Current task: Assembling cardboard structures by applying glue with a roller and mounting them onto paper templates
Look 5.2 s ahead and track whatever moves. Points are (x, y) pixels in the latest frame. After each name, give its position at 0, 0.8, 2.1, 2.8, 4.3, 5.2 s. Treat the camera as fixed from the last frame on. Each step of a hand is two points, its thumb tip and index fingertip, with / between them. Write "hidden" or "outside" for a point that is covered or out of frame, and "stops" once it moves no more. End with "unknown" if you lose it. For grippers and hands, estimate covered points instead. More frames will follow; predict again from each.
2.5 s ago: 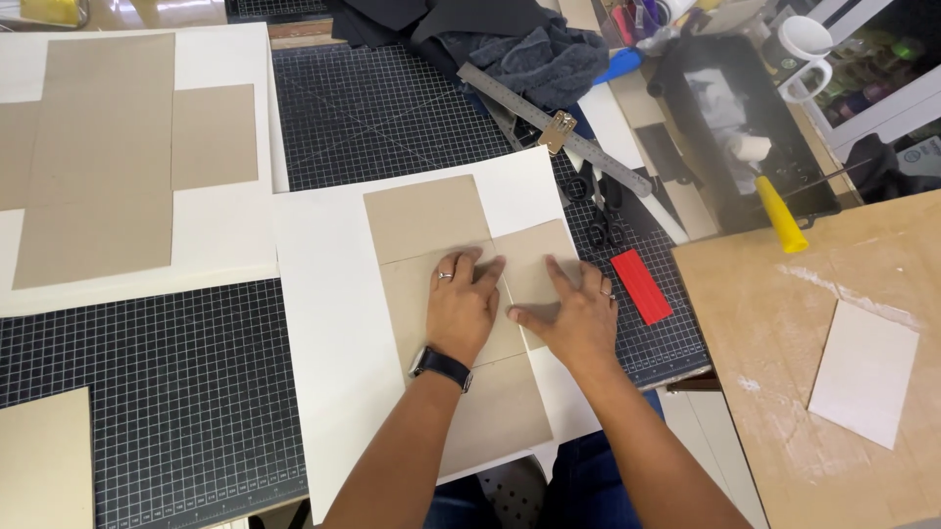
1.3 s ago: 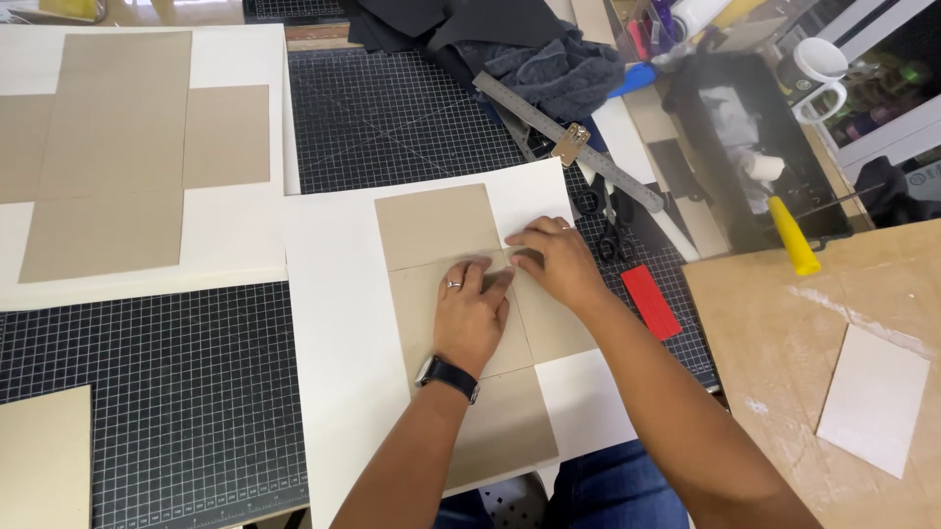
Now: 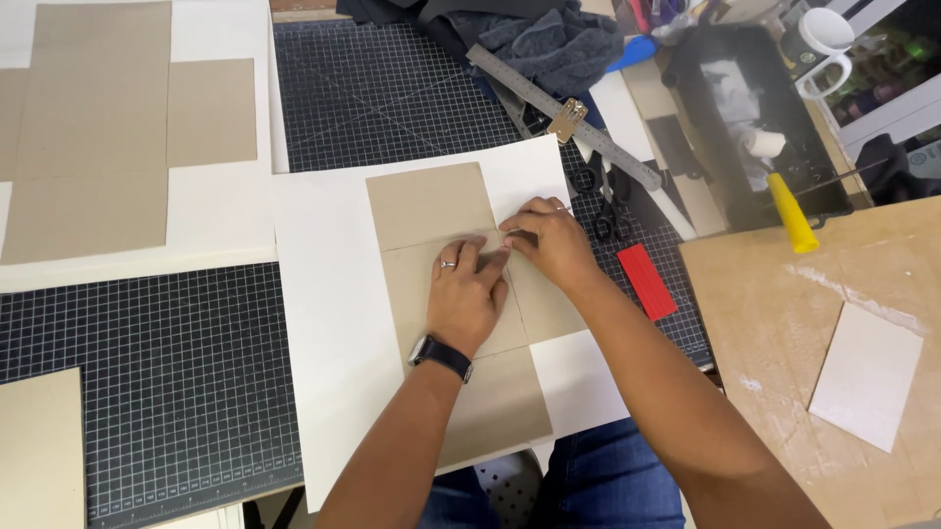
left hand: (501, 281)/(506, 256) (525, 327)/(505, 255) (525, 326)/(503, 255) (523, 325)/(502, 255) (532, 339)/(517, 255) (539, 352)/(532, 315)
right hand: (506, 244)/(502, 234) (508, 243)/(504, 231) (509, 236)/(506, 233) (583, 273)/(584, 246) (575, 324)/(562, 239) (574, 329)/(552, 235)

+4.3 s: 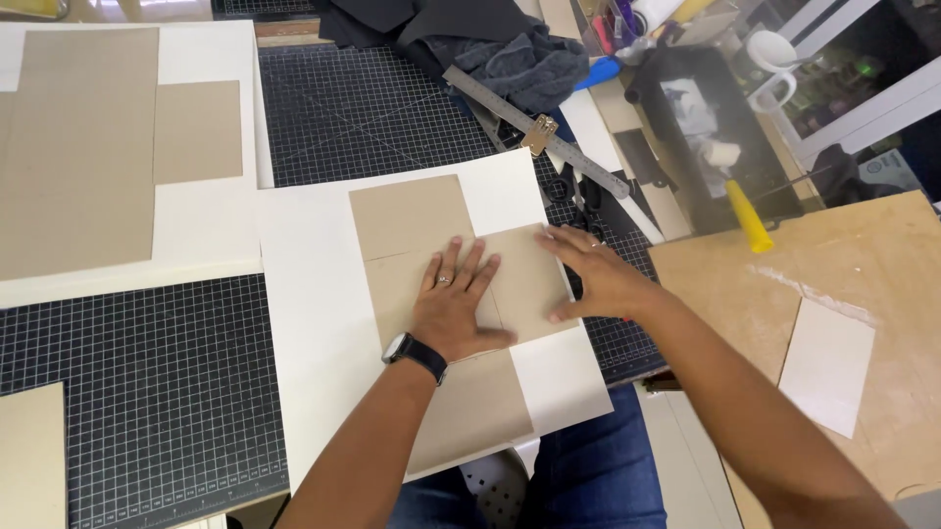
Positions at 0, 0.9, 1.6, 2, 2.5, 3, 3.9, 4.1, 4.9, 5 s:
white paper sheet with mounted cardboard: (428, 312) (428, 312) (375, 369) (351, 343) (398, 301) (406, 301) stops
small rectangular cardboard panel: (528, 282) (528, 282) (475, 430) (263, 450) (300, 335) (306, 324) stops
small rectangular cardboard panel: (826, 366) (826, 366) (826, 366) (826, 366) (826, 366) (819, 364) (829, 394) (783, 412) (513, 276) (507, 272)
left hand: (512, 339)/(496, 259) (519, 351)/(512, 316) (282, 501)/(268, 475) (232, 245)/(243, 219) (506, 253)/(523, 225) (803, 396)/(787, 334) (902, 459)/(750, 342) (818, 466)/(683, 358) (444, 267)/(443, 240) (447, 264)/(443, 234)
right hand: (552, 322)/(538, 242) (552, 328)/(529, 240) (478, 390)/(497, 367) (454, 473)/(455, 414) (619, 391)/(636, 358) (836, 399)/(844, 395) (882, 416)/(858, 403) (810, 416)/(777, 380) (478, 290)/(519, 242) (470, 283)/(513, 237)

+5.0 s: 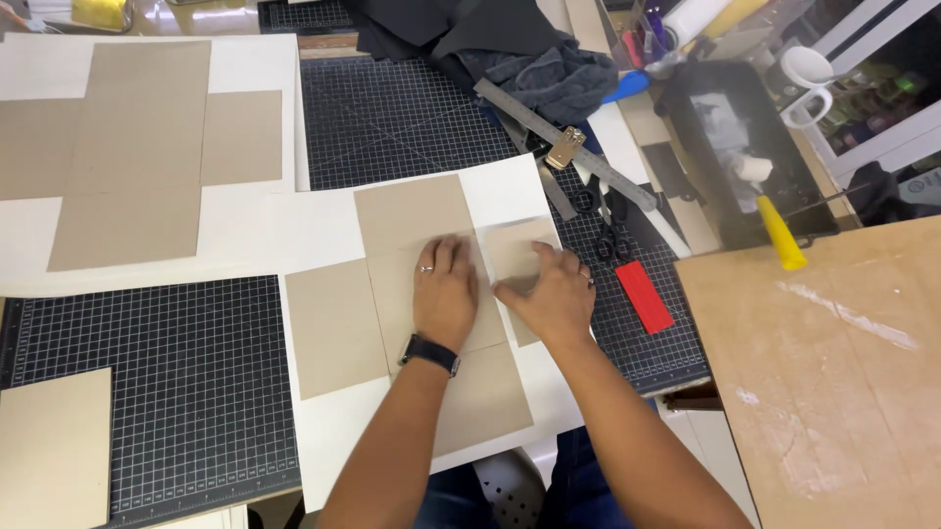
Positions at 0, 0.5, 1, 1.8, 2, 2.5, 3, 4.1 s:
left hand: (470, 270)/(467, 241) (474, 275)/(480, 247) (475, 274)/(481, 247) (472, 275)/(480, 247) (471, 273)/(479, 246) (471, 273)/(480, 247) (471, 274)/(478, 247) (506, 330)/(476, 248)
right hand: (493, 289)/(536, 246) (485, 282)/(530, 242) (485, 282)/(528, 243) (487, 287)/(524, 243) (488, 288)/(524, 244) (488, 290)/(523, 244) (490, 288)/(519, 248) (485, 247)/(478, 240)

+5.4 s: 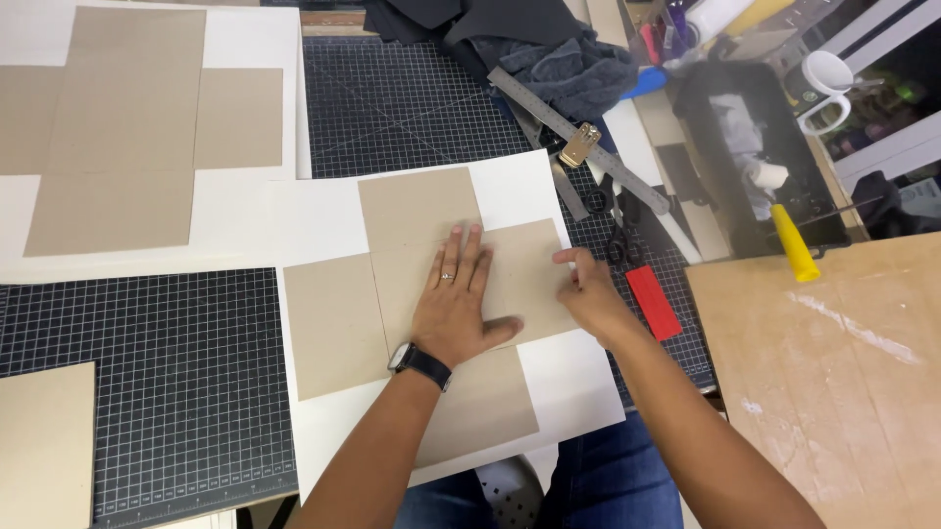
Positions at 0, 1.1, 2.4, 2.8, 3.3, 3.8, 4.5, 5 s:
white paper sheet with mounted cardboard: (438, 310) (438, 310) (535, 67) (451, 261) (447, 274) stops
red plastic scraper: (653, 303) (653, 303) (653, 303) (650, 294) (648, 286) (491, 272) (422, 200) (387, 182)
left hand: (523, 325)/(490, 246) (519, 342)/(502, 254) outside/(391, 461) (331, 492)/(341, 433) (442, 340)/(430, 298) (455, 264)/(437, 225) (454, 259)/(437, 219) (455, 272)/(437, 233)
right hand: (566, 290)/(558, 260) (581, 319)/(527, 222) (689, 104)/(690, 73) (573, 239)/(594, 224) (639, 283)/(665, 268) (502, 282)/(495, 261) (432, 202)/(428, 194) (400, 198)/(392, 187)

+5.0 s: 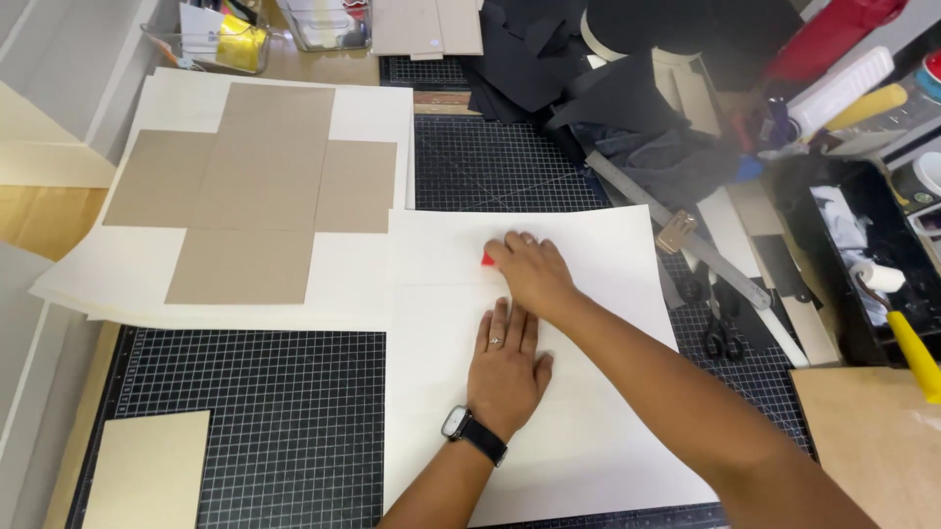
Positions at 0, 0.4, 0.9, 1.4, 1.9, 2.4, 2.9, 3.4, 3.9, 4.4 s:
red plastic scraper: (490, 259) (471, 286) (521, 221) (550, 210) (546, 210) (502, 207) (494, 205) (538, 205) (503, 224) (476, 219)
left hand: (551, 355)/(532, 312) (557, 357)/(534, 317) (549, 350)/(535, 304) (548, 342)/(535, 307) (569, 302)/(553, 263) (569, 300)/(552, 264) (557, 296)/(540, 261) (561, 324)/(538, 281) (566, 329)/(545, 290) (567, 331)/(544, 293)
right hand: (497, 272)/(488, 260) (484, 288)/(473, 277) (549, 243)/(516, 224) (576, 223)/(557, 209) (557, 216)/(554, 210) (512, 217)/(506, 205) (508, 211)/(501, 198) (556, 216)/(545, 204) (518, 237)/(503, 225) (493, 225)/(478, 214)

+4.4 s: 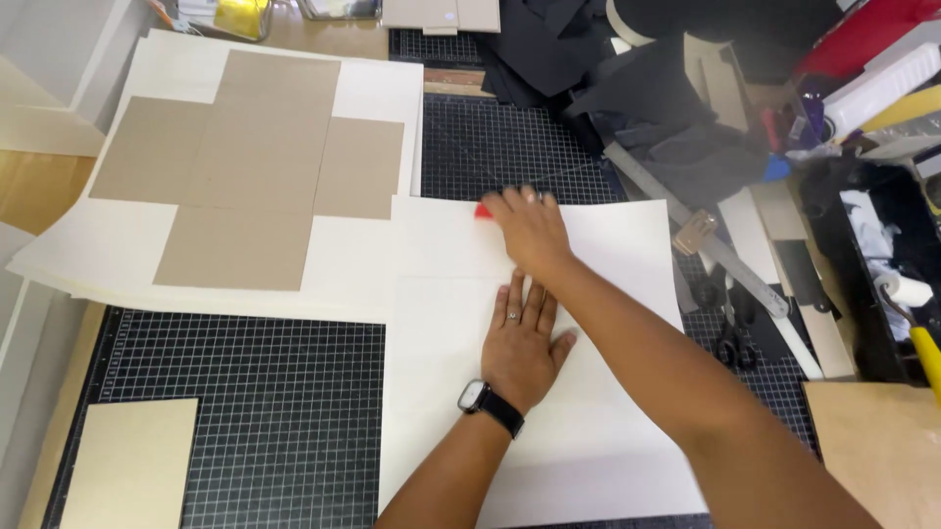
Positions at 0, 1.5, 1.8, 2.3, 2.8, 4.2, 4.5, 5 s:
red plastic scraper: (485, 210) (541, 245) (544, 279) (522, 424) (492, 404) (565, 372) (572, 451) (571, 461)
left hand: (575, 333)/(552, 291) (555, 329)/(530, 280) (538, 333)/(516, 283) (488, 354)/(478, 306) (474, 365)/(472, 319) (521, 417)/(523, 367) (524, 423)/(530, 375) (523, 422)/(531, 376)
right hand: (502, 217)/(487, 205) (562, 250)/(549, 243) (567, 281)/(551, 271) (548, 423)/(532, 407) (514, 413)/(498, 397) (589, 403)/(570, 382) (600, 456)/(581, 436) (601, 470)/(577, 452)

